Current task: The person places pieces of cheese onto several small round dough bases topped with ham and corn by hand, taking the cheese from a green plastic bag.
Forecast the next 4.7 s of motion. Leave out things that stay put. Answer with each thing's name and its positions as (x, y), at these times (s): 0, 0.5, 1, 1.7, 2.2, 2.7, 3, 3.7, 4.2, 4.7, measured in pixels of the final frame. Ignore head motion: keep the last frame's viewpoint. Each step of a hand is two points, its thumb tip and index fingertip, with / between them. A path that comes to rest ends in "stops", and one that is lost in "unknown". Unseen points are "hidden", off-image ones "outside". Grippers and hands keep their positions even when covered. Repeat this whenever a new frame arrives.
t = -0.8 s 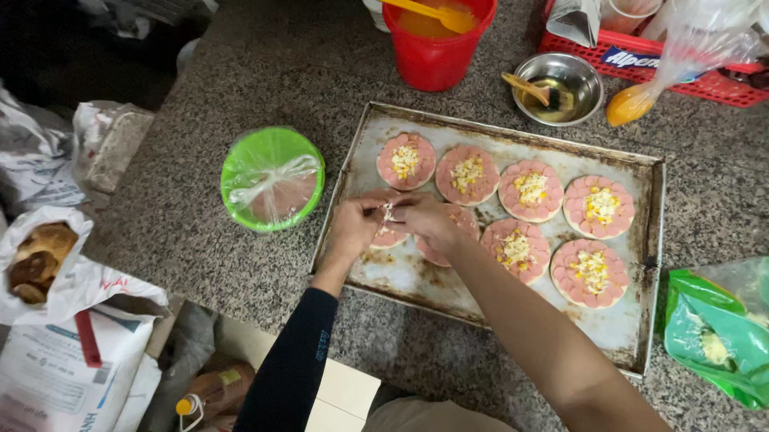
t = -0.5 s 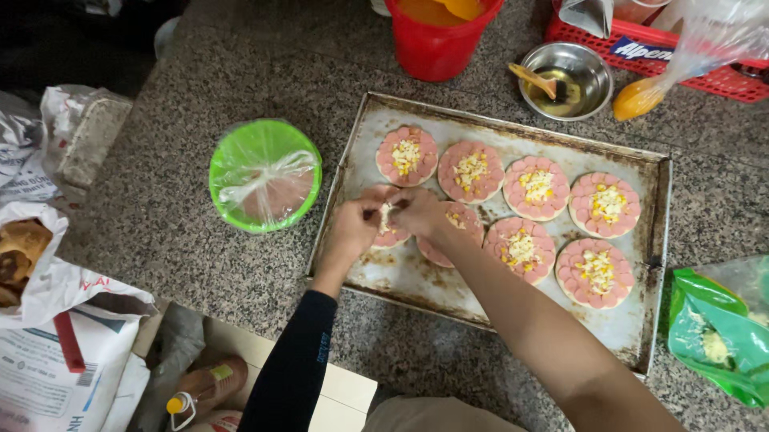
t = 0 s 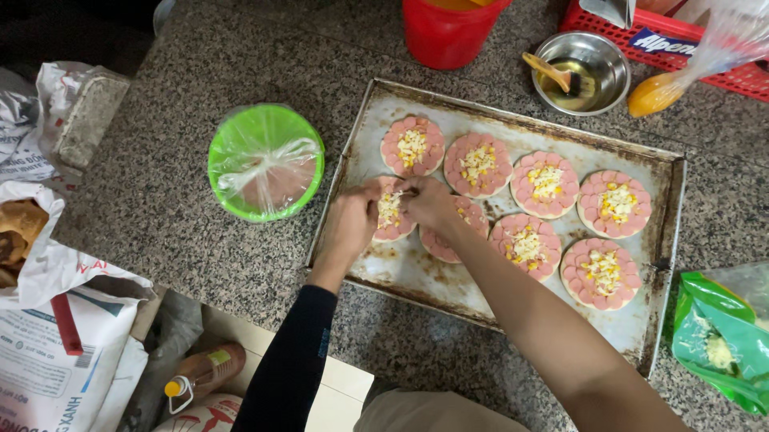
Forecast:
green mozzarella bag: (726, 336) (726, 336) (726, 336) (726, 336) (726, 336) (726, 336) (726, 336) (726, 336) (726, 336) outside
handful of shredded cheese: (389, 206) (388, 206) (388, 207) (385, 210) (384, 207) (408, 191) stops
left hand: (373, 199)/(379, 192) (372, 195)/(382, 183) (372, 208)/(375, 203) (375, 202)/(379, 197) (369, 201)/(371, 197) (377, 190)/(382, 183) (523, 210)/(523, 203) outside outside (753, 325)/outside
right hand: (403, 201)/(399, 192) (399, 194)/(394, 188) (400, 192)/(395, 189) (388, 200)/(383, 201) (394, 203)/(393, 199) (467, 198)/(451, 196) (645, 276)/(619, 270) outside outside outside

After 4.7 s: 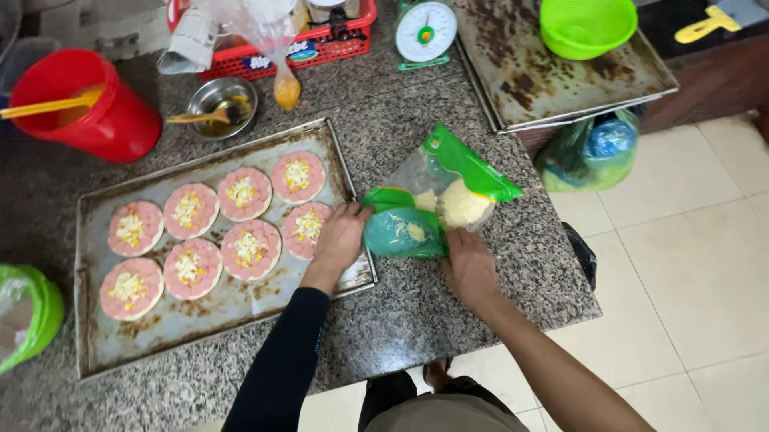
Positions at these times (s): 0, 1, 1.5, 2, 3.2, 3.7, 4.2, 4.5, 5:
green mozzarella bag: (440, 204) (454, 151) (444, 171) (430, 168) (441, 167) (446, 172) (438, 174) (444, 169) (435, 175)
left hand: (356, 227)/(368, 210) (423, 91)/(426, 72) (559, 113)/(551, 110) (570, 109)/(564, 107) (549, 113)/(541, 111) (544, 108)/(537, 108) (499, 127)/(493, 122) (485, 129)/(477, 122) (480, 129)/(475, 120)
right hand: (443, 259)/(447, 233) (558, 108)/(558, 106) (564, 115)/(559, 108) (562, 110)/(558, 106) (565, 106)/(565, 98) (565, 107)/(566, 96) (527, 119)/(531, 113) (524, 118)/(524, 107) (499, 126)/(505, 116)

